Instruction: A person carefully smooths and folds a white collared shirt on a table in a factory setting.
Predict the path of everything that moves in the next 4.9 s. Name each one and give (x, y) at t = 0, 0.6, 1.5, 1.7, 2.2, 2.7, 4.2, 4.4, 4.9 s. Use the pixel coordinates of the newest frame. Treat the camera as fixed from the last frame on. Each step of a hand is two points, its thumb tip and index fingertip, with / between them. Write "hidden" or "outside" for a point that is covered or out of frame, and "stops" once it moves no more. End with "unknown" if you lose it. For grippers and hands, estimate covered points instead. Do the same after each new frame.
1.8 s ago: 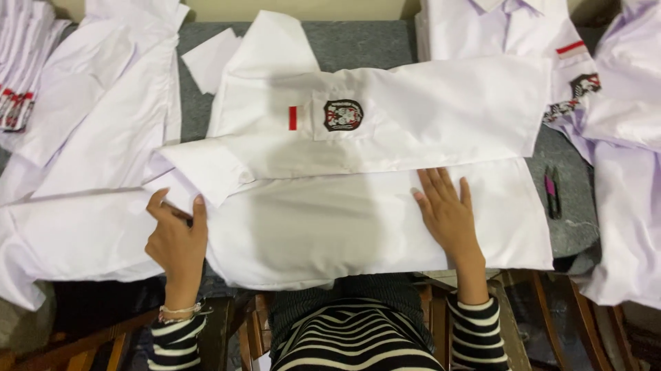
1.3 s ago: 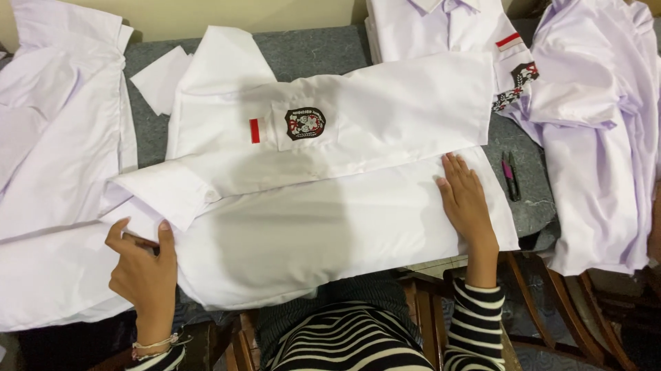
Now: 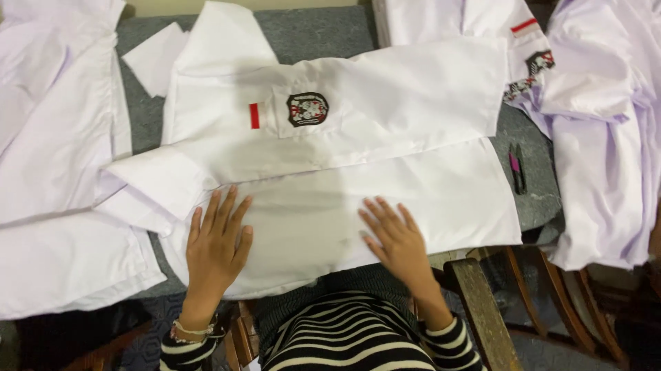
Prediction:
left hand: (248, 227)/(249, 197) (246, 228)/(246, 199) (246, 227)/(246, 200) (245, 229)/(246, 199) (245, 227)/(247, 199) (229, 245)/(217, 211) (249, 285)/(204, 225) (245, 289)/(207, 224) (275, 222)/(266, 172)
right hand: (361, 235)/(357, 211) (474, 215)/(486, 187) (512, 235)/(510, 238) (513, 232)/(511, 233) (497, 217)/(522, 220) (422, 203)/(418, 221) (392, 215)/(388, 183) (442, 190)/(444, 165) (348, 172)/(340, 146)

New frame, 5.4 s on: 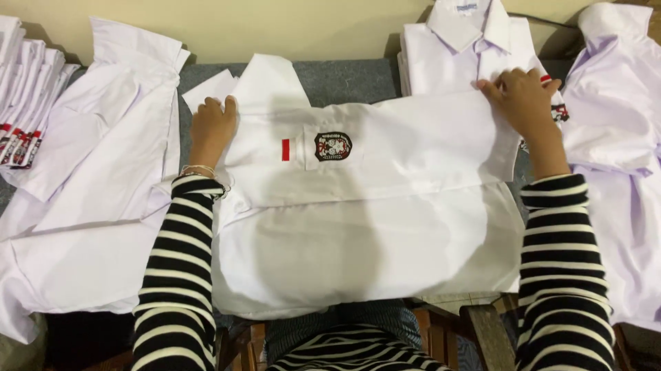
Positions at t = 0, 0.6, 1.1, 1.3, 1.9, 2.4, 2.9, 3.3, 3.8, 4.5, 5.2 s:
white collared shirt with pocket badge: (343, 196) (347, 192) (347, 195) (347, 193) (344, 197) (345, 195) (349, 188) (352, 185) (348, 188) (349, 183) (348, 189)
left hand: (230, 102)/(224, 103) (225, 88)/(223, 94) (229, 92)/(224, 97) (226, 93)/(224, 98) (224, 94)/(223, 95) (230, 87)/(235, 106) (222, 59)/(224, 69) (232, 72)/(232, 56) (252, 89)/(256, 73) (275, 185)/(280, 182) (298, 143)/(292, 119)
right hand: (477, 81)/(500, 96) (513, 91)/(518, 86) (518, 84)/(551, 111) (516, 86)/(530, 94) (508, 133)/(508, 125) (522, 94)/(532, 118) (537, 70)/(548, 92) (515, 66)/(532, 85) (527, 57)/(530, 64) (533, 136)/(541, 143) (438, 119)/(442, 102)

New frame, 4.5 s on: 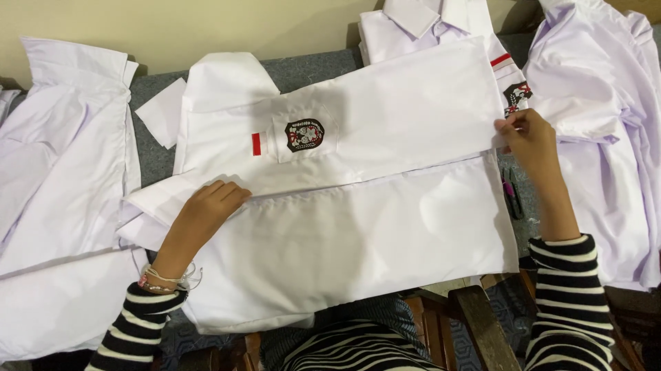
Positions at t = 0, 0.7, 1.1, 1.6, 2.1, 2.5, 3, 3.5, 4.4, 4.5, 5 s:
left hand: (242, 200)/(247, 196) (261, 152)/(252, 128) (251, 151)/(230, 123) (251, 149)/(230, 123) (251, 148)/(230, 124) (248, 147)/(230, 124) (249, 148)/(230, 123) (202, 135)/(203, 121) (251, 215)/(249, 213) stops
right hand: (499, 119)/(507, 125) (402, 113)/(403, 95) (425, 85)/(430, 58) (405, 109)/(411, 81) (472, 116)/(446, 99) (378, 199)/(370, 172) (458, 167)/(487, 133) (412, 185)/(408, 164) (278, 202)/(271, 194) (280, 205)/(273, 198) (283, 194)/(277, 187)

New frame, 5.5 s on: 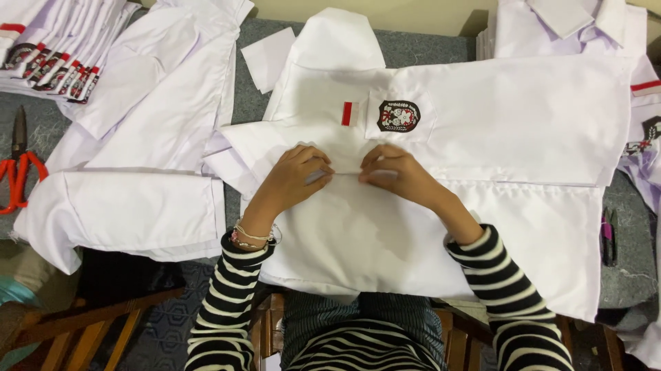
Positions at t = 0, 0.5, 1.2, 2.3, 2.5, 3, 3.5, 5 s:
left hand: (329, 176)/(326, 175) (329, 176)/(328, 174) (331, 176)/(328, 172) (331, 174)/(331, 163) (342, 176)/(338, 162) (352, 165)/(342, 163) (348, 150)/(336, 161) (345, 162)/(343, 160)
right hand: (362, 182)/(361, 180) (374, 193)/(357, 188) (370, 214)/(355, 193) (368, 240)/(365, 240) (363, 180)/(362, 170) (362, 157)/(362, 155) (343, 178)/(345, 169) (349, 166)/(349, 169)

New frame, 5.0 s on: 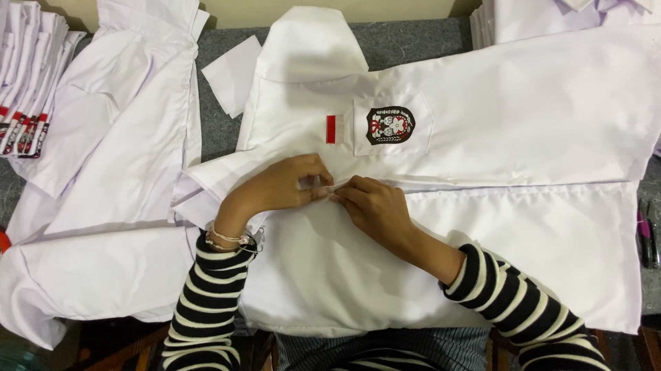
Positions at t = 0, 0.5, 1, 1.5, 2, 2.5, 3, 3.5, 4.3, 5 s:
left hand: (332, 193)/(330, 188) (330, 197)/(329, 192) (326, 196)/(322, 196) (324, 197)/(323, 202) (321, 195)/(317, 188) (295, 141)/(300, 116) (296, 139)/(301, 114) (295, 139)/(300, 115) (290, 135)/(291, 113) (249, 122)/(235, 124)
right hand: (338, 194)/(339, 196) (341, 194)/(347, 195) (338, 195)/(341, 193) (335, 198)/(343, 198) (335, 195)/(335, 192) (330, 196)/(332, 198) (331, 199)/(334, 199) (333, 199)/(332, 198) (353, 213)/(349, 206) (562, 152)/(561, 142)

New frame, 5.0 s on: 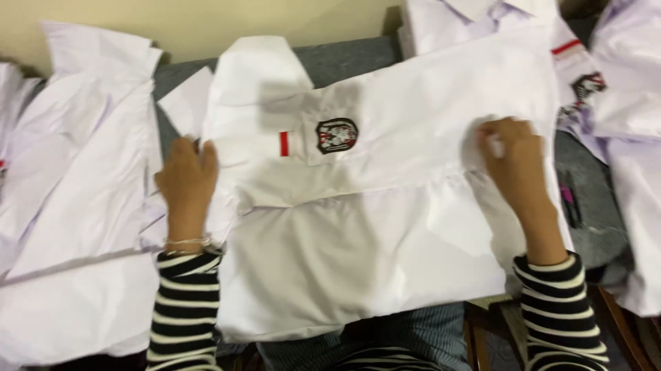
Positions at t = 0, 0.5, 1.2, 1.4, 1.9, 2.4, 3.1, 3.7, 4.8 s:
left hand: (208, 145)/(195, 149) (209, 141)/(204, 161) (214, 146)/(202, 143) (259, 167)/(251, 145) (263, 187)/(259, 157) (349, 198)/(341, 186) (348, 188)/(340, 190) (343, 177)/(342, 186) (339, 175)/(338, 183)
right hand: (484, 138)/(481, 130) (546, 130)/(553, 158) (533, 133)/(549, 153) (533, 134)/(550, 151) (534, 131)/(551, 148) (359, 200)/(360, 194) (357, 181)/(360, 178) (349, 199)/(351, 194) (349, 200)/(353, 194)

